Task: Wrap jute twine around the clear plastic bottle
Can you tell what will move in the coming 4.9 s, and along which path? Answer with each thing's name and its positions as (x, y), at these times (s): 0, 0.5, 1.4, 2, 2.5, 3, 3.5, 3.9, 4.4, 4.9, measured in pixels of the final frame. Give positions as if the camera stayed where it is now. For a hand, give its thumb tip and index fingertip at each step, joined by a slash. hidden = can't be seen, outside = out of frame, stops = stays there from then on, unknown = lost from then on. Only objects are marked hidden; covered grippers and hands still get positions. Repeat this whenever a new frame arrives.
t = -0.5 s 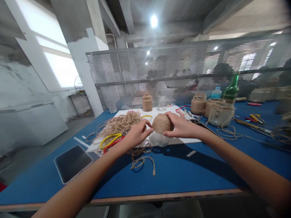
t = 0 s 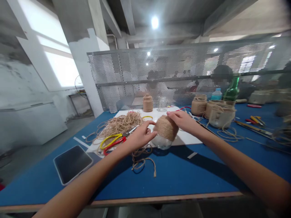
clear plastic bottle partly wrapped in twine: (165, 132) (164, 133) (165, 135) (169, 136) (169, 134) (166, 136) (163, 136) (166, 137) stops
jute twine strand: (145, 149) (145, 149) (145, 150) (145, 151) (145, 151) (145, 151) (143, 151) (143, 157) (144, 154) (144, 152)
left hand: (157, 133)/(156, 126) (158, 136)/(155, 126) (159, 137)/(156, 124) (161, 141)/(160, 125) (159, 136)/(157, 126) (158, 136)/(155, 125) (158, 140)/(154, 132) (167, 143)/(154, 130) (159, 140)/(157, 131) (153, 135)/(150, 138)
right hand: (166, 113)/(175, 121) (167, 116)/(172, 124) (169, 117)/(175, 124) (168, 118)/(176, 126) (170, 115)/(174, 124) (168, 116)/(174, 125) (167, 119)/(170, 127) (166, 119)/(167, 126) (168, 120)/(170, 126) (168, 120)/(170, 126)

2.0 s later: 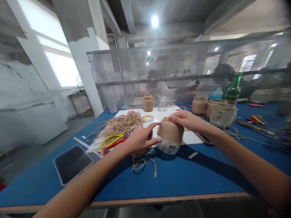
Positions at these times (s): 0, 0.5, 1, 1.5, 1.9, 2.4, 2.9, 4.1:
clear plastic bottle partly wrapped in twine: (170, 136) (169, 134) (167, 135) (163, 136) (167, 137) stops
jute twine strand: (145, 151) (145, 151) (145, 151) (143, 151) (143, 157) (144, 154) (144, 152) (144, 151)
left hand: (161, 141)/(160, 124) (159, 136)/(157, 126) (158, 136)/(156, 124) (159, 139)/(154, 132) (168, 143)/(155, 130) (160, 140)/(157, 131) (153, 135)/(150, 138) (154, 134)/(153, 136)
right hand: (169, 118)/(176, 125) (170, 114)/(174, 123) (169, 116)/(175, 124) (168, 119)/(171, 127) (166, 118)/(168, 125) stops

